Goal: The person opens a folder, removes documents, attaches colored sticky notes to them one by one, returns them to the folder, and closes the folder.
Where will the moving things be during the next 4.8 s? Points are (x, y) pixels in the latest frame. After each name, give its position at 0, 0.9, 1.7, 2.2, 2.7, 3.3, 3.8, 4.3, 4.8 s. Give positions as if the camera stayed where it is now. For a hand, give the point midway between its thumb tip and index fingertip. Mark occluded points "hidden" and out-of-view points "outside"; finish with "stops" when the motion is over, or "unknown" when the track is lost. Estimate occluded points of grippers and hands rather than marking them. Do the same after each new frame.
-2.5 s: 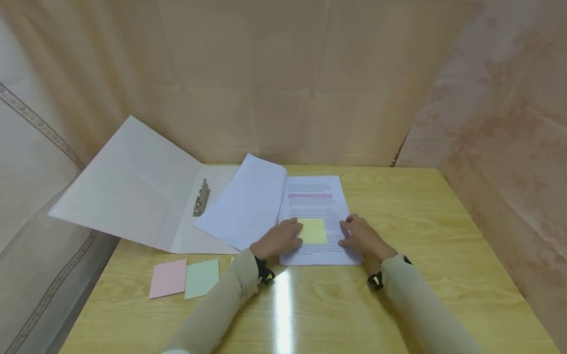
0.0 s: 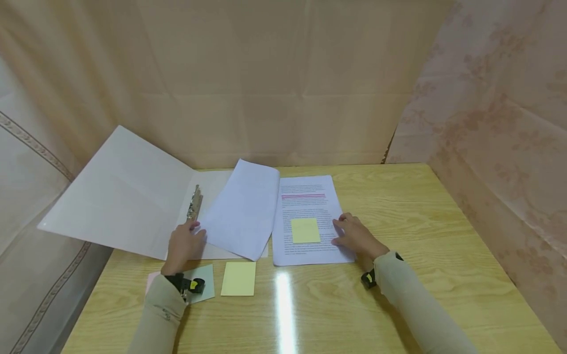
left hand: (202, 227) (209, 217) (263, 225) (280, 240) (272, 238) (273, 231) (276, 224) (275, 226) (281, 230)
right hand: (333, 230) (333, 230) (333, 230) (333, 230) (342, 223) (349, 222) (343, 228) (340, 229) (336, 235)

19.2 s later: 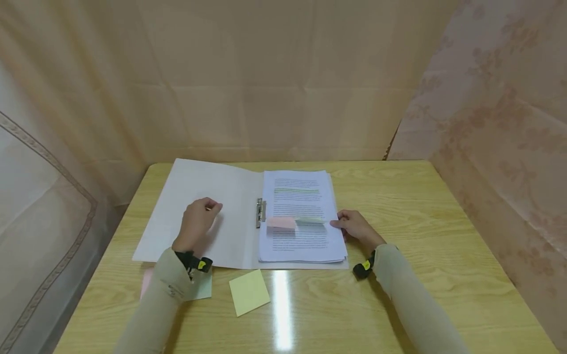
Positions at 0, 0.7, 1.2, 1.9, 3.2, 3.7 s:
left hand: (220, 208) (195, 212) (183, 217) (160, 216) unknown

